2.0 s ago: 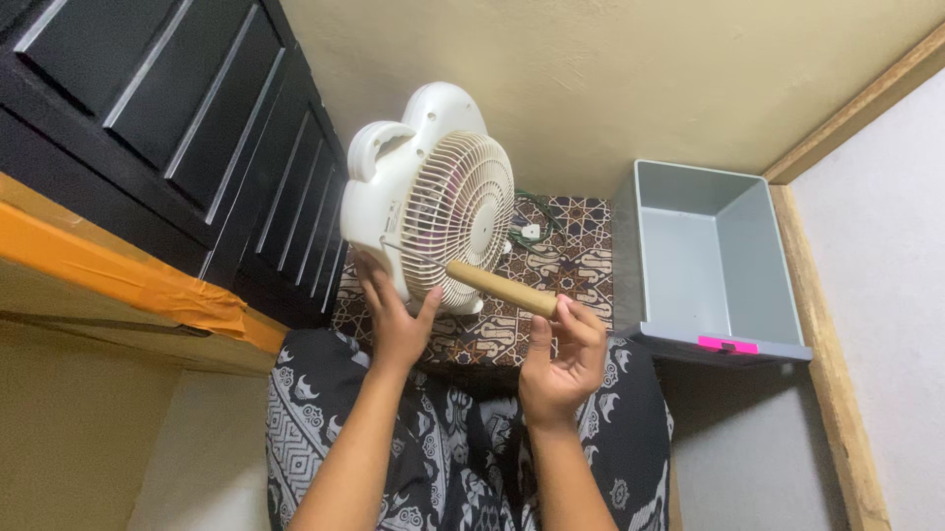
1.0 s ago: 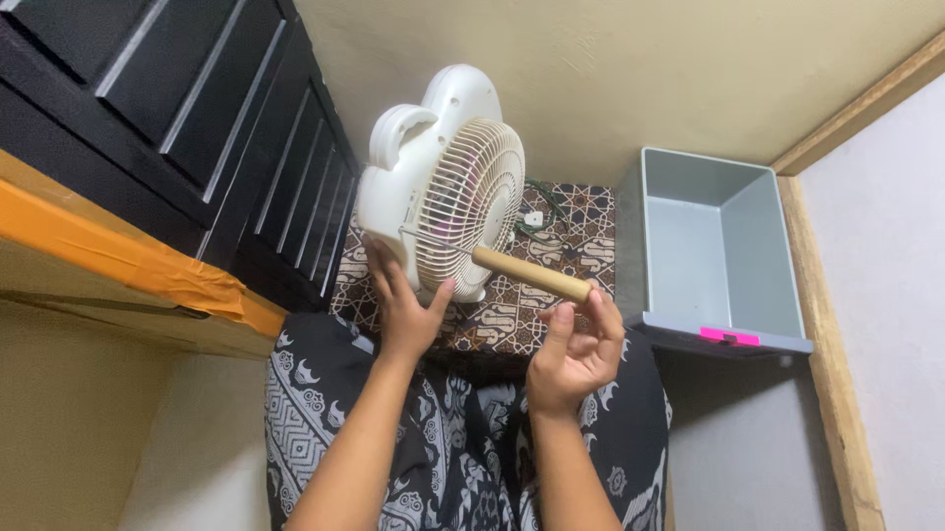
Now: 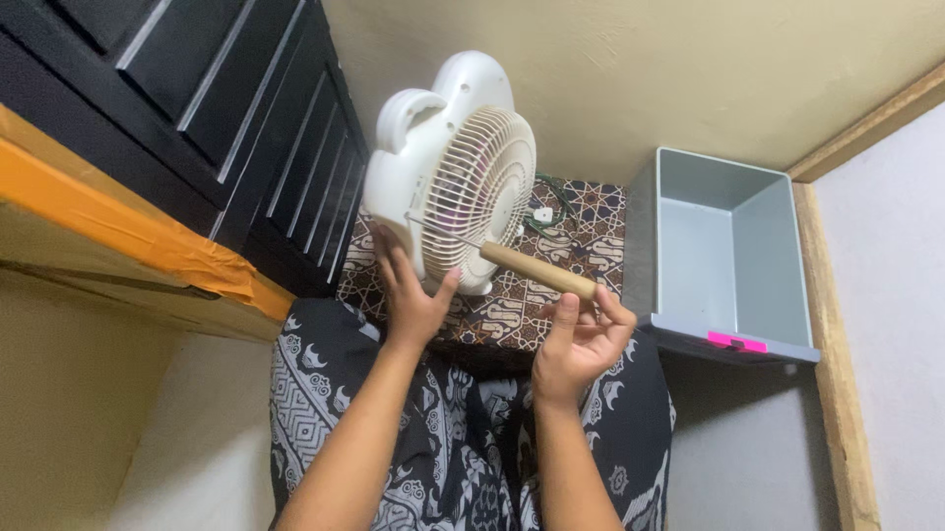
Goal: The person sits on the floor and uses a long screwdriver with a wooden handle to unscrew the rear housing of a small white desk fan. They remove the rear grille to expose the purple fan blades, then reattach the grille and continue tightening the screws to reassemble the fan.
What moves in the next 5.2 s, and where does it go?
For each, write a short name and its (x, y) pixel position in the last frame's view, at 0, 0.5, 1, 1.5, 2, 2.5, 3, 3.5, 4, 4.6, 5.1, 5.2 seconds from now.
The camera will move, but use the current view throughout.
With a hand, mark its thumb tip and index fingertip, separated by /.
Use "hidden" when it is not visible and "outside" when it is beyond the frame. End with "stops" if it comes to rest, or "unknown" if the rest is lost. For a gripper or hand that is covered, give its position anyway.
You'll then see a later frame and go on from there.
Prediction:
small white desk fan: (452, 177) (466, 187) (463, 189) (459, 188) (468, 190) (464, 188) (460, 187) (444, 179) stops
long screwdriver with wooden handle: (508, 258) (527, 271) (519, 273) (516, 272) (532, 271) (526, 269) (526, 272) (499, 269) (513, 261) (495, 257) (500, 263) (500, 264)
left hand: (458, 271)/(384, 231) (469, 282)/(395, 234) (466, 281)/(389, 231) (464, 282)/(388, 233) (470, 285)/(397, 237) (466, 286)/(391, 238) (441, 279)/(395, 238) (415, 263)/(386, 235) (414, 261)/(389, 232) stops
right hand: (570, 296)/(598, 289) (607, 322)/(623, 306) (591, 324)/(611, 308) (592, 329)/(611, 301) (608, 316)/(627, 302) (606, 314)/(626, 301) (599, 316)/(620, 303) (565, 314)/(598, 310) (581, 302)/(603, 293) (566, 304)/(587, 290) (552, 296)/(582, 286) (550, 297)/(579, 286)

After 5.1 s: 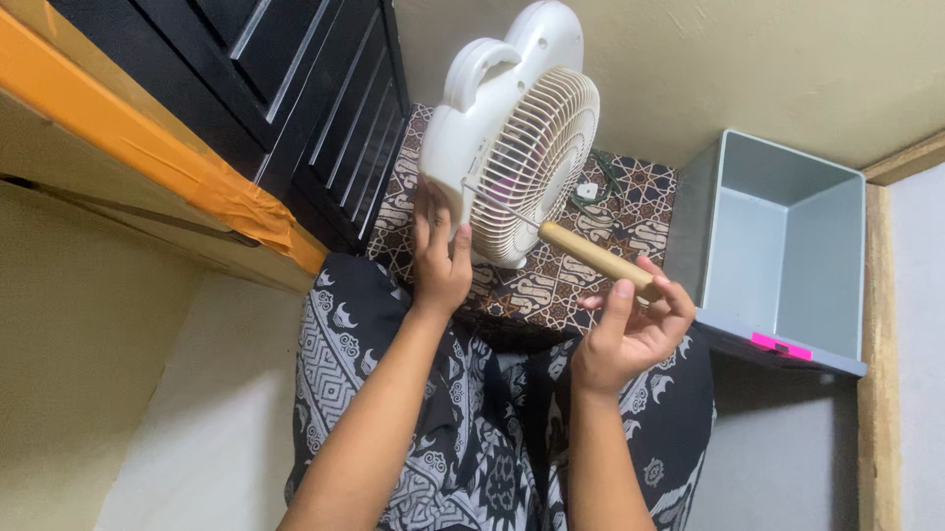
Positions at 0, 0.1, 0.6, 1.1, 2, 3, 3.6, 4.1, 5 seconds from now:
long screwdriver with wooden handle: (570, 243) (570, 244) (563, 246) (581, 247) (591, 244) (584, 240) (578, 237) (578, 238) (568, 246)
right hand: (625, 286)/(660, 279) (624, 286)/(656, 278) (625, 297)/(630, 268) (663, 281)/(654, 266) (672, 273)/(655, 289) (653, 275)/(660, 261) (636, 269)/(655, 253) (641, 274)/(652, 261) (632, 287)/(642, 297)

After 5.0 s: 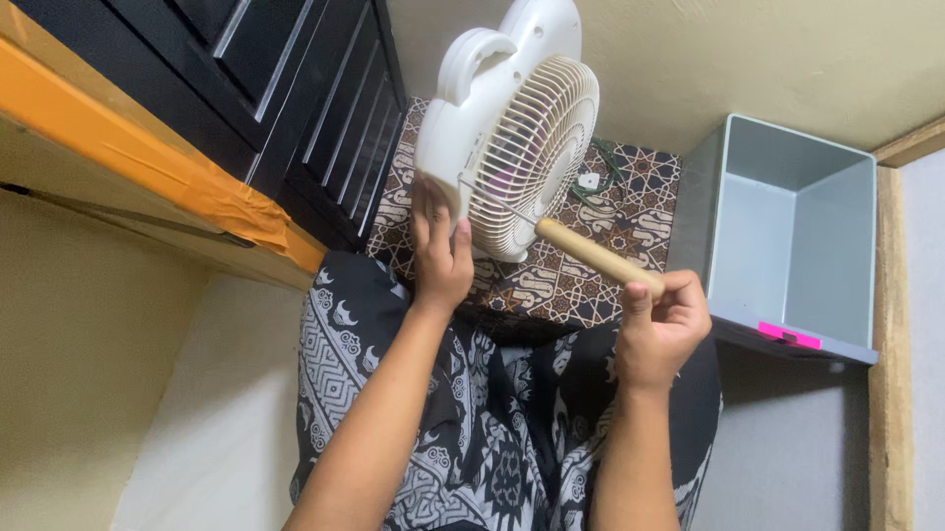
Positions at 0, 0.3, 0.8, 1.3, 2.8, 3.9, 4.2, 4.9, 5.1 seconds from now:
long screwdriver with wooden handle: (567, 240) (577, 236) (577, 244) (650, 238) (658, 230) (652, 226) stops
left hand: (463, 221)/(437, 179) (466, 223)/(440, 180) (467, 224)/(443, 180) (464, 220)/(438, 176) (470, 212)/(440, 172) (467, 212)/(437, 172) (466, 212)/(438, 173) (472, 208)/(419, 157) (475, 205)/(419, 155)
right hand: (634, 282)/(645, 292) (643, 277)/(660, 266) (652, 276)/(652, 285) (746, 279)/(741, 275) (735, 263)/(729, 267) (722, 266)/(738, 251) (725, 259)/(705, 271) (718, 267)/(718, 262) (718, 264)/(720, 258)

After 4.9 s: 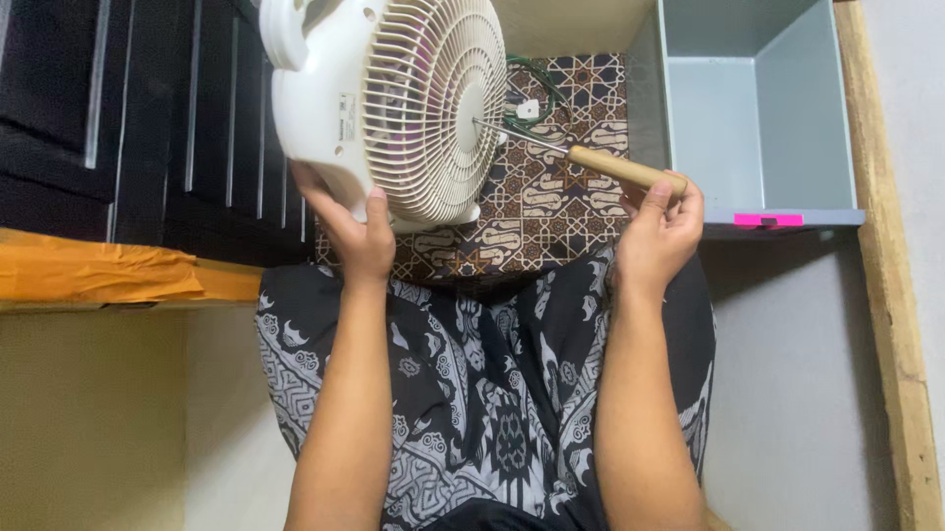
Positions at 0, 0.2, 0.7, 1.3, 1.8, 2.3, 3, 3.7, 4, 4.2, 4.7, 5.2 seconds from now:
small white desk fan: (387, 97) (386, 97) (376, 92) (374, 90) (369, 86) (362, 86) (358, 81) (353, 85) (357, 86) (354, 84) (342, 82) (350, 71)
long screwdriver with wooden handle: (582, 155) (581, 155) (575, 146) (561, 146) (554, 142) (586, 139) (552, 137) (556, 151) (533, 208) (524, 247) (506, 208) (499, 196)
left hand: (378, 193)/(295, 153) (378, 189)/(293, 151) (359, 168)/(280, 143) (352, 168)/(280, 146) (346, 166)/(272, 141) (332, 151)/(265, 134) (323, 140)/(260, 121) (323, 134)/(274, 118) (333, 140)/(272, 126) (328, 144)/(269, 133) (314, 143)/(235, 133) (296, 140)/(243, 115)
right hand: (664, 180)/(665, 173) (663, 177)/(666, 168) (660, 167)/(652, 170) (627, 178)/(644, 168) (627, 171)/(640, 163) (649, 179)/(664, 174) (617, 168)/(629, 165) (645, 173)/(638, 169) (623, 191)/(604, 193) (570, 167)/(563, 185) (468, 85)/(464, 128) (461, 96)/(450, 132)

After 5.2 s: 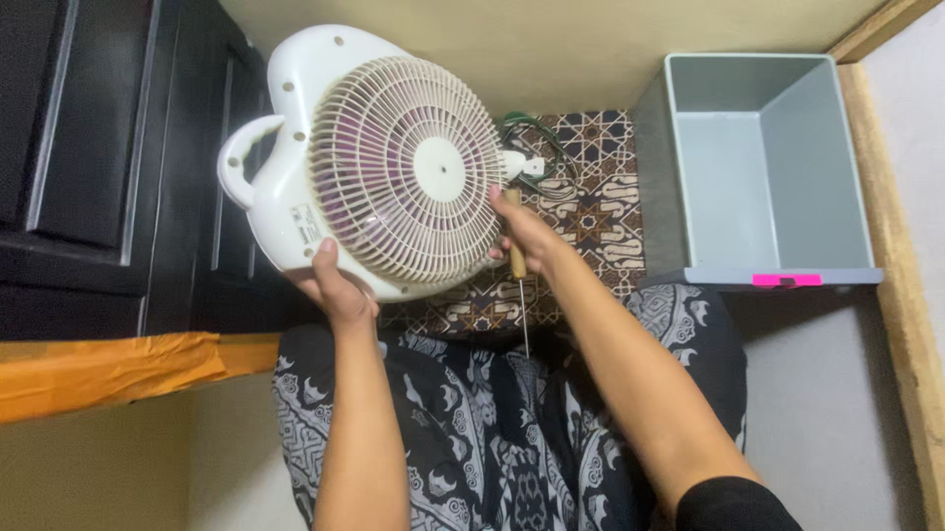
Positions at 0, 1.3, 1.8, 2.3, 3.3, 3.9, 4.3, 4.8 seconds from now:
small white desk fan: (378, 162) (445, 190) (444, 182) (451, 182) (455, 168) (456, 177) (455, 180) (447, 185)
long screwdriver with wooden handle: (520, 271) (549, 335) (550, 334) (552, 330) (558, 322) (558, 321) (585, 274) (664, 219)
left hand: (327, 237)/(275, 208) (374, 210)/(358, 183) (367, 208)/(357, 181) (372, 210)/(372, 185) (379, 212)/(374, 173) (383, 207)/(370, 181) (382, 211)/(372, 183) (376, 214)/(364, 192)
right hand: (484, 179)/(471, 207) (553, 234)/(538, 259) (551, 235)/(537, 254) (554, 233)/(543, 250) (564, 226)/(547, 245) (560, 228)/(545, 253) (590, 207)/(582, 233) (738, 204)/(705, 208)

